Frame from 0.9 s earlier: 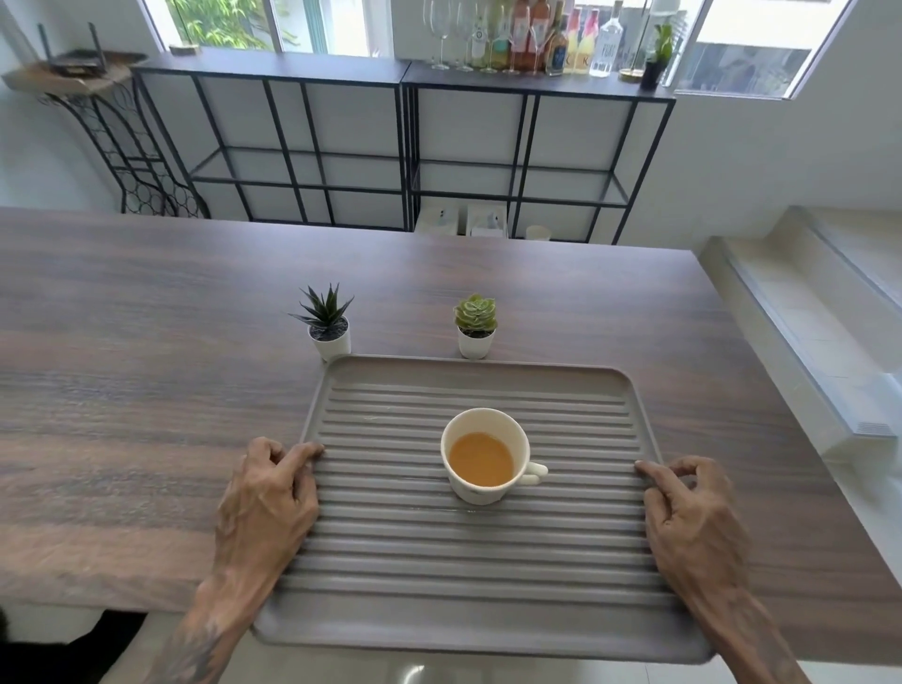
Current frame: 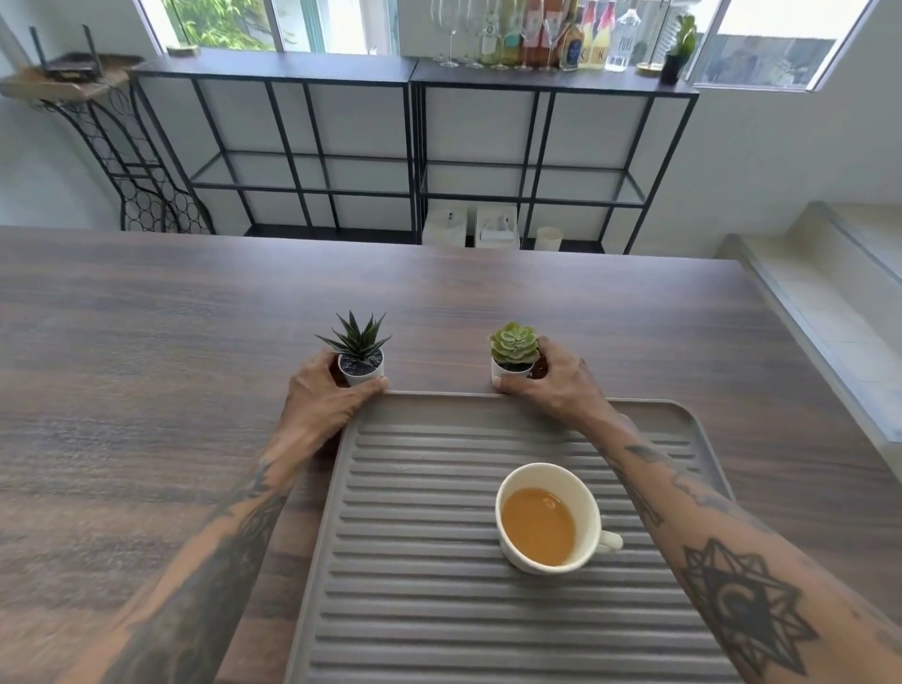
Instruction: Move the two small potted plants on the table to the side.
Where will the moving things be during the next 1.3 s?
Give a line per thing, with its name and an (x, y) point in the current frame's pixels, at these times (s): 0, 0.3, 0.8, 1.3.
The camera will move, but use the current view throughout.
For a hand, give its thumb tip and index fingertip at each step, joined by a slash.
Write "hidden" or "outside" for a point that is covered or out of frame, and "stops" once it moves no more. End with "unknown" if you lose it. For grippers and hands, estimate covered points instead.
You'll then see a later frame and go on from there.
spiky dark green succulent in white pot: (361, 355) (388, 335) (637, 292) (776, 396)
light green rosette succulent in white pot: (513, 355) (534, 344) (745, 369) (847, 467)
left hand: (386, 382)/(366, 362) (417, 358)/(400, 333) (634, 343)/(629, 308) (775, 450)/(760, 402)
right hand: (497, 381)/(512, 349) (519, 368)/(537, 345) (703, 395)/(728, 378) (796, 488)/(819, 463)

